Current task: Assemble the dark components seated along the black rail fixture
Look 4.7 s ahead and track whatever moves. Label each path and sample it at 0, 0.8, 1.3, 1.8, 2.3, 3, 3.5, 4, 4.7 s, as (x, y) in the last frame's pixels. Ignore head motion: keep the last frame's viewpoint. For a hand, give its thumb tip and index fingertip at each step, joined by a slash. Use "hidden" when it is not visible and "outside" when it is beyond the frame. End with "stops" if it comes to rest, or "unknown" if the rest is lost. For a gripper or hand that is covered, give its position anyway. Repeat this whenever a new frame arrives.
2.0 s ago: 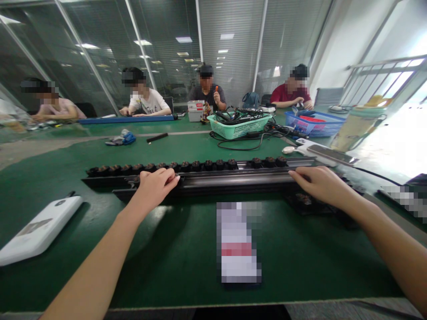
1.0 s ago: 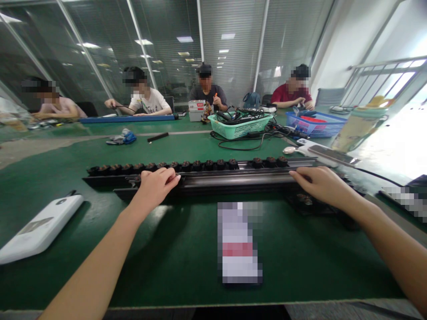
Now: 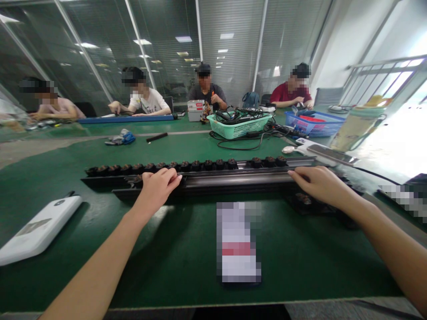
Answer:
dark round component with metal top: (182, 180) (184, 179) (185, 179) (185, 179) (185, 179) (187, 179) (189, 178) stops
left hand: (181, 177)/(174, 184) (184, 177)/(175, 184) (181, 174)/(175, 180) (176, 177)/(179, 182) (176, 179)/(177, 184) (177, 181)/(181, 183) (180, 181)/(183, 182) (179, 182)/(184, 184) (181, 183)/(187, 185)

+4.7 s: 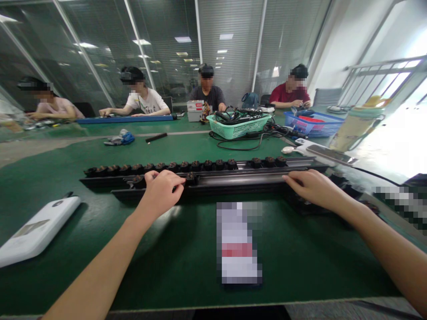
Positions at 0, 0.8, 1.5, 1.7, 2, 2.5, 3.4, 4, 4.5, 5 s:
dark round component with metal top: (191, 179) (195, 178) (197, 179) (198, 179) (199, 179) (199, 181) (202, 180) stops
left hand: (181, 184)/(187, 185) (184, 186)/(190, 185) (189, 186)/(192, 186) (192, 187)/(193, 185) (195, 189)/(195, 185) (195, 191)/(197, 186) (197, 192)/(200, 185) (199, 193)/(202, 184) (199, 193)/(201, 183) (201, 195)/(201, 183)
right hand: (284, 178)/(294, 190) (283, 179)/(294, 190) (282, 179)/(293, 190) (282, 179)/(293, 190) (280, 180)/(290, 191) (260, 189)/(269, 196) (223, 188)/(211, 183) stops

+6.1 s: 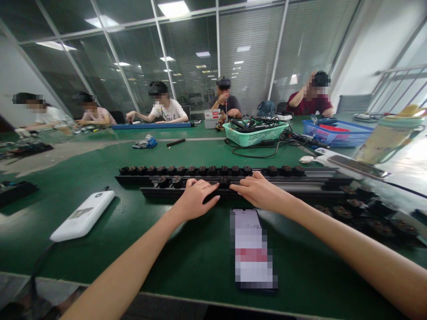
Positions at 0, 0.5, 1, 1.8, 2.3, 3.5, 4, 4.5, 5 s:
dark round component with metal top: (224, 182) (227, 183) (227, 182) (228, 183) (230, 182) stops

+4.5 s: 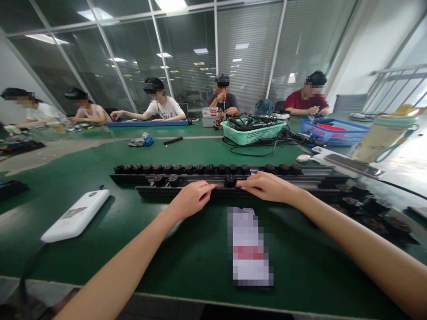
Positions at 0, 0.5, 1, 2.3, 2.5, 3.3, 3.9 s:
right hand: (245, 188)/(234, 188) (244, 191)/(236, 186) (244, 192)/(236, 186) (247, 192)/(238, 186) (247, 192)/(239, 186) (251, 191)/(242, 186) (252, 191)/(242, 186)

